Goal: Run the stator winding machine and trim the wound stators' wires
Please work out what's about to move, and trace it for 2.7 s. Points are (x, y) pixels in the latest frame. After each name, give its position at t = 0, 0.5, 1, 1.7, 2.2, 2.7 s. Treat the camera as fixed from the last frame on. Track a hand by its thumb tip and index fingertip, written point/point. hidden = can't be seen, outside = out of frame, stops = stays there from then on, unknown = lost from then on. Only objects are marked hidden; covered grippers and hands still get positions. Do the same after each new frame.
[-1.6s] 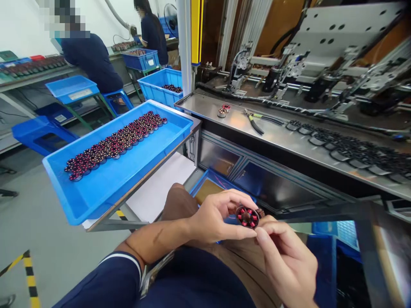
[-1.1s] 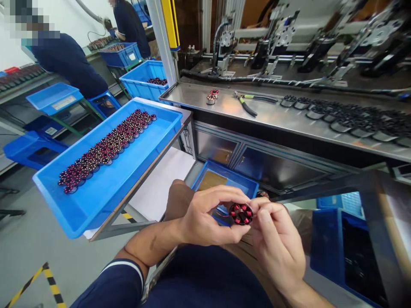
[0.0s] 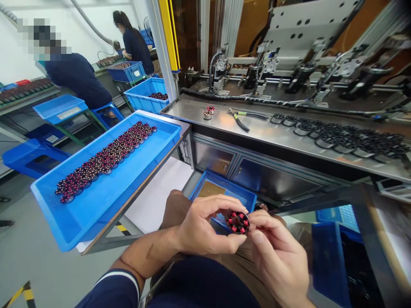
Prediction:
stator with red wire windings: (238, 222) (238, 222) (242, 223) (249, 230) (251, 226) (250, 218)
left hand: (245, 240)/(249, 213) (239, 242)/(246, 214) (249, 242)/(253, 212) (261, 261)/(259, 226) (267, 256)/(254, 216) (245, 239)/(256, 212)
right hand: (254, 230)/(252, 233) (256, 231)/(255, 222) (254, 246)/(255, 246) (261, 242)/(258, 249) (267, 235)/(267, 239) (270, 228)/(266, 232)

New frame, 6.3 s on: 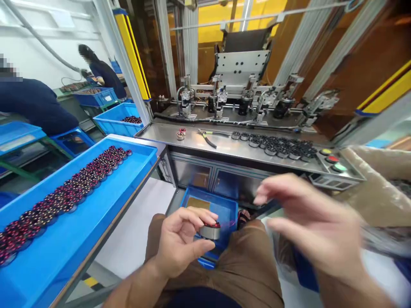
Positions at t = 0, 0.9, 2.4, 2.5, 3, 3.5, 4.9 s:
stator with red wire windings: (209, 229) (223, 236) (223, 218) (230, 226) (225, 217) (228, 214) (225, 225)
left hand: (214, 246)/(203, 226) (211, 236)/(230, 232) (228, 241)/(229, 216) (220, 246)/(216, 211) (225, 233)/(230, 215) (227, 229)/(220, 214) (233, 244)/(231, 213)

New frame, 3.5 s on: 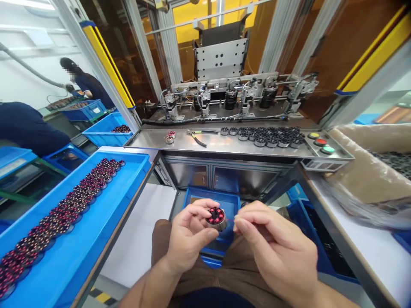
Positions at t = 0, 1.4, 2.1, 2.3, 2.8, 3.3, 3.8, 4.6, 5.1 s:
stator with red wire windings: (216, 218) (216, 230) (220, 233) (216, 233) (213, 245) (170, 210) (165, 211) (196, 212) (203, 222)
wire cutters with green and black handles: (196, 137) (196, 137) (196, 137) (196, 137) (196, 137) (196, 137) (198, 138) (240, 239) (229, 255)
left hand: (217, 234)/(209, 219) (226, 248)/(221, 216) (228, 253)/(224, 221) (222, 244)/(222, 222) (215, 258)/(224, 234) (172, 217)/(169, 202) (163, 209)/(165, 205) (200, 219)/(198, 202) (209, 232)/(206, 210)
right hand: (239, 221)/(237, 231) (231, 250)/(228, 230) (234, 234)/(243, 244) (246, 227)/(251, 235) (241, 245)/(229, 246) (198, 144)/(199, 131) (196, 144)/(200, 136) (238, 259)/(231, 228) (230, 270)/(220, 241)

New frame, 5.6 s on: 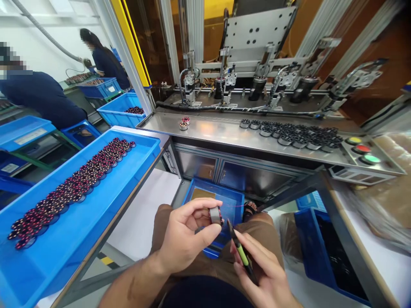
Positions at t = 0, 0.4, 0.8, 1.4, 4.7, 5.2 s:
stator with red wire windings: (216, 216) (213, 219) (214, 221) (217, 227) (153, 221) (66, 218)
left hand: (220, 227)/(219, 206) (211, 224)/(216, 213) (214, 227)/(219, 218) (215, 234)/(222, 223) (147, 239)/(150, 204) (75, 212)/(73, 210)

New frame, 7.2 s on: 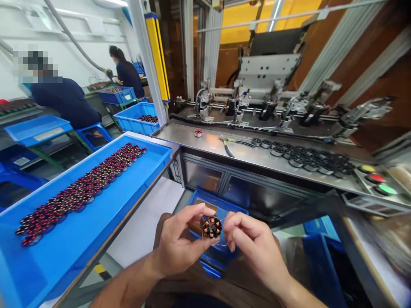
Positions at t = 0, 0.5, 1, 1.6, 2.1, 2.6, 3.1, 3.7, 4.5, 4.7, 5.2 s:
stator with copper wire windings: (211, 227) (225, 238) (235, 243) (236, 244) (236, 248) (236, 259) (234, 258) (229, 250) (233, 256) (236, 254) (242, 267)
left hand: (213, 240)/(203, 207) (231, 256)/(217, 213) (235, 264)/(229, 216) (237, 268)/(227, 217) (235, 268)/(235, 233) (246, 276)/(243, 244) (240, 273)/(241, 245) (239, 273)/(235, 235) (242, 281)/(243, 242) (244, 278)/(243, 239) (251, 301)/(248, 261)
right hand: (226, 225)/(225, 237) (240, 292)/(228, 271) (267, 272)/(245, 271) (256, 290)/(259, 297) (255, 255)/(259, 269) (252, 261)/(252, 268) (247, 252)/(249, 256) (248, 261)/(247, 269) (254, 266)/(253, 268) (254, 277)/(251, 279) (252, 292)/(250, 273)

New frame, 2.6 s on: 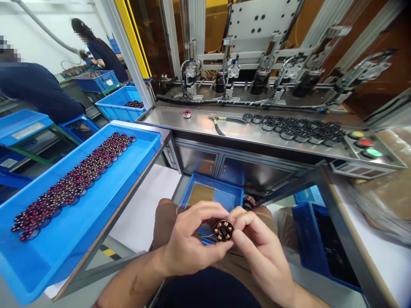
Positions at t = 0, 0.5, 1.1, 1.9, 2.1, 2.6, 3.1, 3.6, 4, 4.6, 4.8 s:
stator with copper wire windings: (223, 230) (221, 230) (216, 223) (220, 228) (221, 226) (226, 237) (225, 226) (228, 220) (229, 216) (235, 228) (235, 224)
left hand: (232, 244)/(229, 216) (228, 242)/(227, 217) (226, 242)/(221, 209) (228, 249)/(228, 214) (230, 246)/(228, 211) (235, 265)/(234, 231) (239, 257)/(228, 213) (235, 247)/(226, 206) (222, 225)/(230, 208) (223, 243)/(229, 222) (233, 238)/(233, 224)
right hand: (238, 231)/(238, 237) (234, 223)/(236, 226) (235, 231)/(234, 238) (240, 235)/(238, 237) (240, 244)/(235, 246) (236, 257)/(232, 242) (246, 238)/(240, 240) (243, 229)/(241, 230) (244, 223)/(241, 227) (251, 231)/(249, 235) (253, 233)/(250, 234)

